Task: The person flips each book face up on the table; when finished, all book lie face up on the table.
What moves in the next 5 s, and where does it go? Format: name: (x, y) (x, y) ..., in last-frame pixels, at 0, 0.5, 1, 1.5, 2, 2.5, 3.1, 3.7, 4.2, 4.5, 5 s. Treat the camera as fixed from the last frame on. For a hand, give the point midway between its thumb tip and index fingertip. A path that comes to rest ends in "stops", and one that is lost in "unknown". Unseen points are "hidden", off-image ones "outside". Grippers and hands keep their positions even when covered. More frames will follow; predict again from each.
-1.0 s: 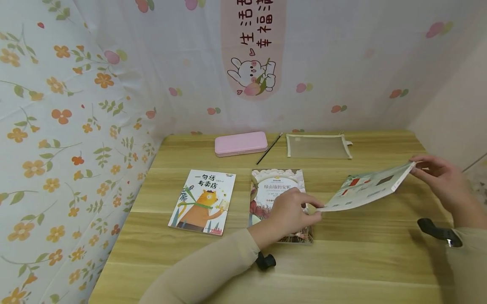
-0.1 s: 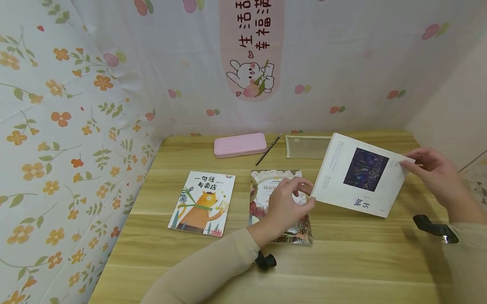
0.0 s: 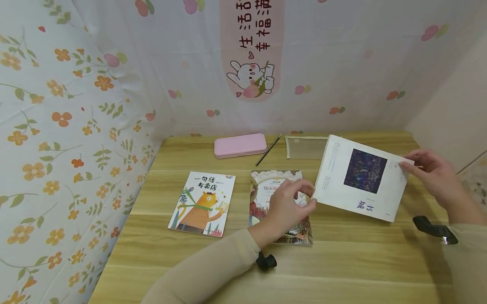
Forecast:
white book with dark square cover picture: (362, 178) (359, 194) (362, 205) (360, 208) (360, 208) (361, 209) (361, 209) (361, 209) (359, 209) stops
left hand: (319, 197) (322, 205) (328, 220) (325, 231) (326, 227) (320, 197) (320, 188) (325, 192) (322, 196) (320, 198) (319, 202)
right hand: (406, 163) (395, 179) (388, 186) (383, 186) (387, 189) (391, 202) (397, 223) (400, 231) (401, 228) (402, 224) (402, 214)

